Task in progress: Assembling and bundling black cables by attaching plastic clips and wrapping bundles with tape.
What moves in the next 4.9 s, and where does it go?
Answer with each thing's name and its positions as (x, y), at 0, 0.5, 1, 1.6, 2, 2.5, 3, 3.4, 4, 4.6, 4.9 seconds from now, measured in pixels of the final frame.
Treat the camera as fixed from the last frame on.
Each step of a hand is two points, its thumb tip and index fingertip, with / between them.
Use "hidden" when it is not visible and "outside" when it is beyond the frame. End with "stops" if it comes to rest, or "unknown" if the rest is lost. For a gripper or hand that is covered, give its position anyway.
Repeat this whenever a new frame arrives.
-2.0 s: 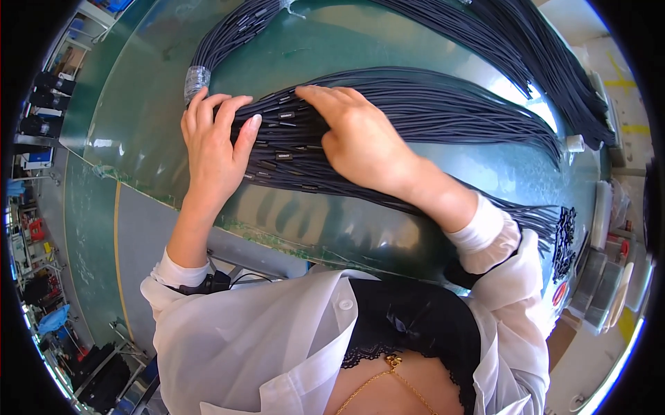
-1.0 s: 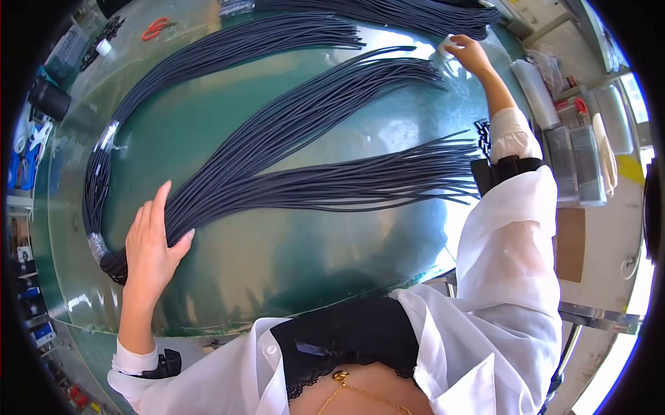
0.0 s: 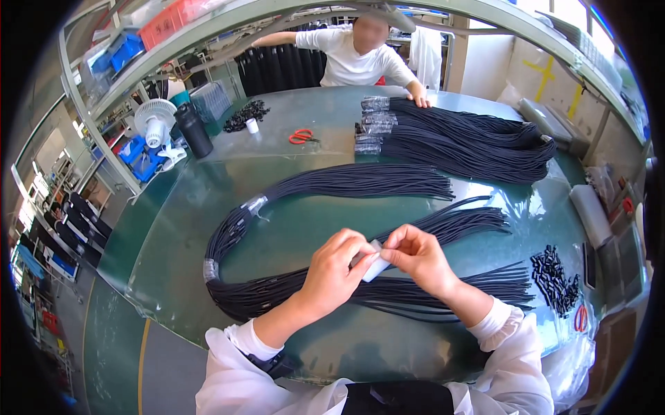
roll of clear wrapping tape: (374, 262) (346, 293) (313, 309) (302, 310) (300, 316) (297, 318) (298, 324) (297, 324) (295, 315) (295, 283) (301, 277)
left hand: (371, 258)/(369, 251) (338, 261)/(337, 263) (291, 239)/(291, 244) (278, 270)/(280, 262) (275, 311)/(284, 273) (276, 298)/(272, 283) (278, 299)/(274, 286) (275, 298)/(271, 288) (274, 280)/(269, 271) (289, 309)/(286, 292) (292, 311)/(289, 296)
right hand: (385, 252)/(389, 245) (361, 295)/(362, 278) (338, 321)/(326, 296) (319, 322)/(314, 308) (318, 325)/(314, 313) (313, 326)/(310, 314) (313, 333)/(309, 318) (309, 332)/(302, 318) (313, 325)/(297, 317) (314, 292)/(310, 279) (299, 273)/(303, 270)

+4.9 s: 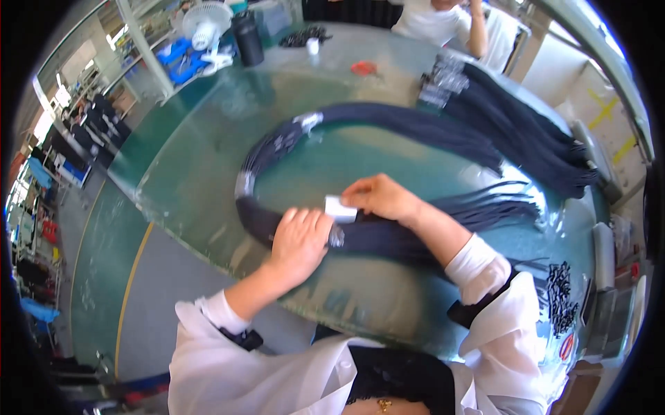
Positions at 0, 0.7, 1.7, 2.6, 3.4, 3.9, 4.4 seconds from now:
long black cable bundle with taped bands: (245, 185) (235, 178) (239, 196) (232, 208) (228, 208) (233, 227) (229, 227)
roll of clear wrapping tape: (341, 209) (312, 205) (329, 214) (320, 238) (329, 247) (333, 255) (319, 260)
left hand: (320, 243)/(326, 226) (301, 218)/(306, 198) (309, 254)/(308, 230) (286, 272)/(286, 249) (300, 237)/(288, 216) (297, 289)/(296, 267) (305, 272)/(294, 248)
right hand: (342, 203)/(344, 201) (331, 224)/(316, 219) (330, 203)/(322, 197) (360, 226)/(359, 212) (350, 281)/(333, 277) (342, 241)/(342, 226) (334, 278)/(315, 261)

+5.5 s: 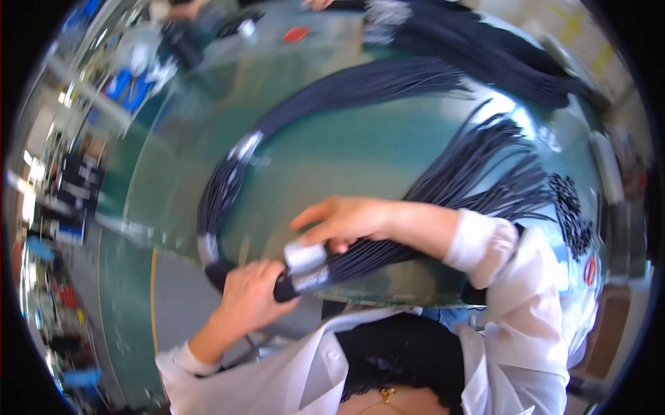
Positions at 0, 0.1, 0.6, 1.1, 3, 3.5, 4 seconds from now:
long black cable bundle with taped bands: (209, 247) (208, 249) (197, 208) (199, 212) (76, 61) hidden (563, 333)
roll of clear wrapping tape: (304, 254) (297, 245) (324, 246) (337, 279) (590, 173) stops
left hand: (292, 297)/(281, 275) (292, 290)/(280, 268) (280, 219)/(272, 186) (308, 207)/(288, 195) (266, 60)/(248, 42) unknown
right hand: (304, 243)/(298, 234) (294, 239)/(284, 226) (325, 237)/(324, 220) (318, 262)/(320, 268) unknown

